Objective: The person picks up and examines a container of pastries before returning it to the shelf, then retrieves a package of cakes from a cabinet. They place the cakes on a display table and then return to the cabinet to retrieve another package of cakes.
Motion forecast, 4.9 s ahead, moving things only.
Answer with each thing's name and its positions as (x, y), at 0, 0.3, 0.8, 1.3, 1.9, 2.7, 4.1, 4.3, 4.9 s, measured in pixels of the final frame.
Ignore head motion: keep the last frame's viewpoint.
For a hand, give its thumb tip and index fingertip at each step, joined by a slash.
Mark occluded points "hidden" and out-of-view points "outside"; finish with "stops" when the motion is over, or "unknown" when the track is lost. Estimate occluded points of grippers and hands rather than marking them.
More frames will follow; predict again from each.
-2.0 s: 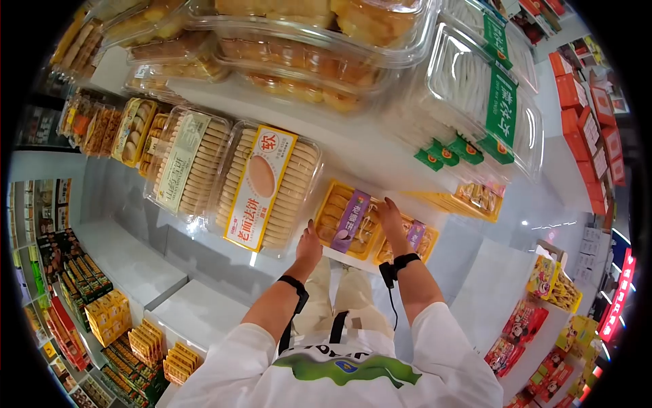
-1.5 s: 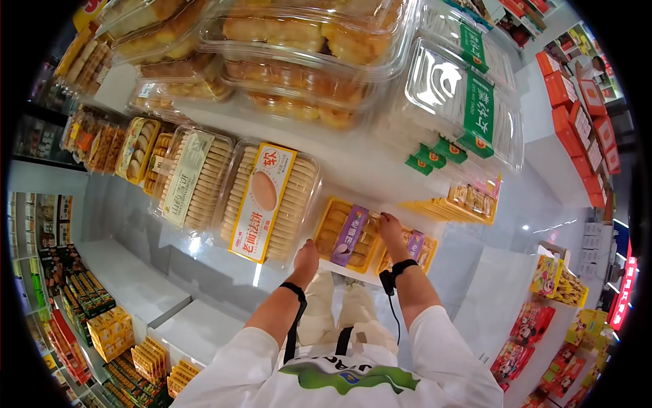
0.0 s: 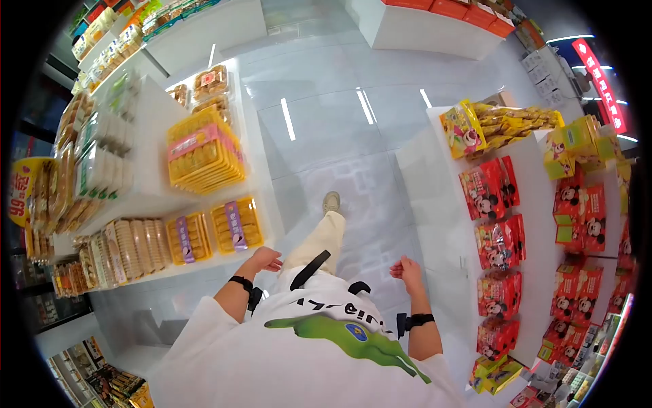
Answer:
left hand: (279, 250)/(280, 253) (291, 178)/(292, 182) (279, 101)/(279, 105) (255, 49)/(256, 53) (212, 21)/(213, 24) (171, 49)/(174, 50) (192, 101)/(195, 104) (192, 105)/(194, 109) (167, 110)/(166, 115)
right hand: (403, 255)/(396, 260) (425, 194)/(425, 196) (403, 71)/(404, 77) outside outside (150, 35)/(151, 35) (153, 142)/(157, 146) (148, 147)/(152, 147) (144, 158)/(148, 157)

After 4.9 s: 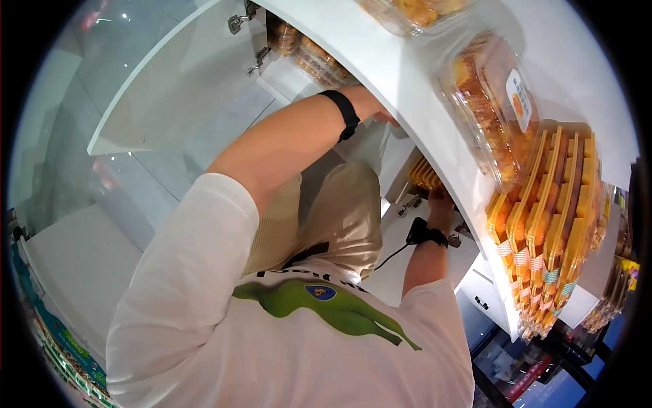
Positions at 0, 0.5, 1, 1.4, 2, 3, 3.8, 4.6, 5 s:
yellow pastry tray with purple label: hidden hidden hidden (432, 191) (409, 169) (321, 122) (312, 125) hidden hidden
left hand: (413, 94)/(427, 84) (392, 156)/(385, 155) (395, 167)/(390, 160) (411, 164)/(403, 161) (407, 101)/(413, 108) (325, 78)/(323, 84) (279, 54)/(291, 69) unknown
right hand: (457, 182)/(450, 177) (466, 186)/(461, 178) (467, 194)/(465, 184) (461, 193)/(459, 184) (396, 168)/(391, 158) (423, 266)/(418, 260) (456, 286)/(444, 279) unknown

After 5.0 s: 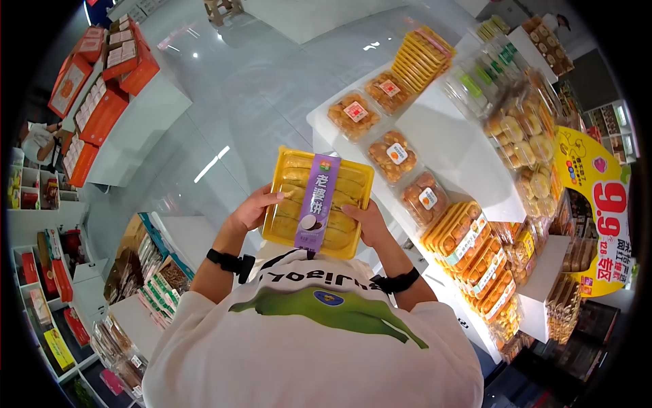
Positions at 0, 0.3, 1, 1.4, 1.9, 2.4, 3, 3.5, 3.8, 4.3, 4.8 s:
yellow pastry tray with purple label: (318, 202) (204, 152) (174, 71) (213, 12) outside outside (426, 1) (440, 39) (442, 55) (442, 57) (437, 60)
left hand: (284, 193)/(295, 184) (183, 179)/(196, 162) (158, 96)/(168, 91) (194, 24)/(206, 24) outside outside (420, 2)/(426, 8) (437, 39)/(443, 47) (437, 53)/(442, 59) (438, 55)/(442, 61) (433, 56)/(433, 60)
right hand: (343, 204)/(341, 192) (243, 156)/(247, 147) (202, 68)/(206, 73) (232, 21)/(239, 26) outside/(288, 2) outside (416, 7)/(419, 16) (428, 45)/(423, 50) (428, 59)/(424, 64) (429, 60)/(424, 67) (418, 61)/(414, 64)

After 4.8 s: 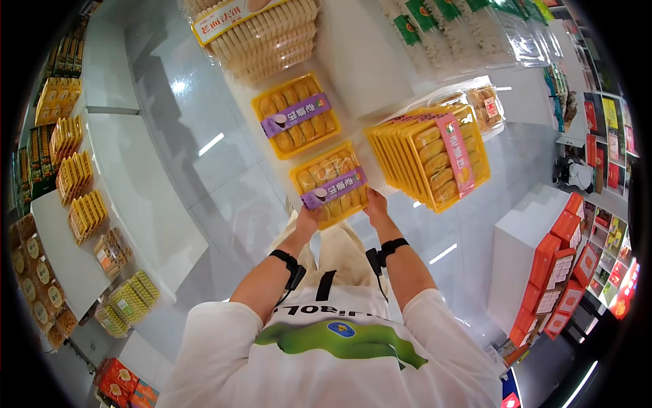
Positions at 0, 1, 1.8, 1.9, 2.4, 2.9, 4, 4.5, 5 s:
left hand: (321, 203)/(313, 199) (334, 265)/(335, 258) (464, 187)/(462, 189) (485, 179)/(482, 180) (513, 148)/(510, 149) (529, 121)/(526, 122) (524, 49)/(521, 51) (460, 21)/(458, 26) (383, 3)/(380, 10)
right hand: (368, 185)/(364, 184) (451, 279)/(443, 273) (480, 281)/(477, 284) (504, 265)/(502, 266) (546, 190)/(545, 193) (558, 110)/(559, 113) (507, 1)/(509, 4) (469, 2)/(468, 2) (417, 7)/(413, 8)

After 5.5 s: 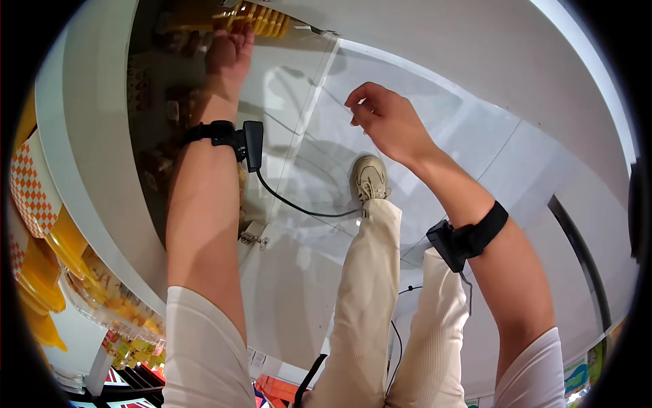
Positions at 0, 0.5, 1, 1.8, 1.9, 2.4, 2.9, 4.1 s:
yellow pastry tray with purple label: (209, 16) (206, 42) (252, 180) outside outside outside outside (104, 328)
left hand: (218, 24)/(228, 19) (204, 71)/(213, 61) (227, 242)/(226, 217) outside outside outside outside (109, 330)/(111, 326)
right hand: (360, 108)/(354, 106) (385, 131)/(380, 131) (419, 219)/(417, 201) unknown

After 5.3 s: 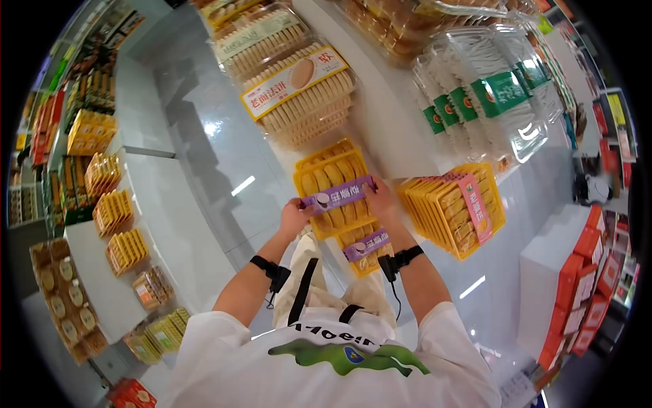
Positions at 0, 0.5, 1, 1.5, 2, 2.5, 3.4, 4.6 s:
yellow pastry tray with purple label: (337, 194) (336, 174) (340, 176) (339, 178) (339, 180) (339, 180) (339, 180) hidden
left hand: (314, 204)/(308, 203) (320, 187)/(310, 190) (298, 175)/(308, 148) (299, 168)/(303, 156) (286, 200)/(286, 179) (317, 308)/(314, 294) (429, 273)/(425, 273) (538, 154)/(537, 156)
right hand: (364, 185)/(369, 179) (361, 160)/(366, 156) (384, 192)/(385, 177) (384, 194)/(382, 189) (388, 239)/(389, 229) (411, 341)/(414, 330) (478, 351)/(477, 351) (583, 160)/(582, 161)

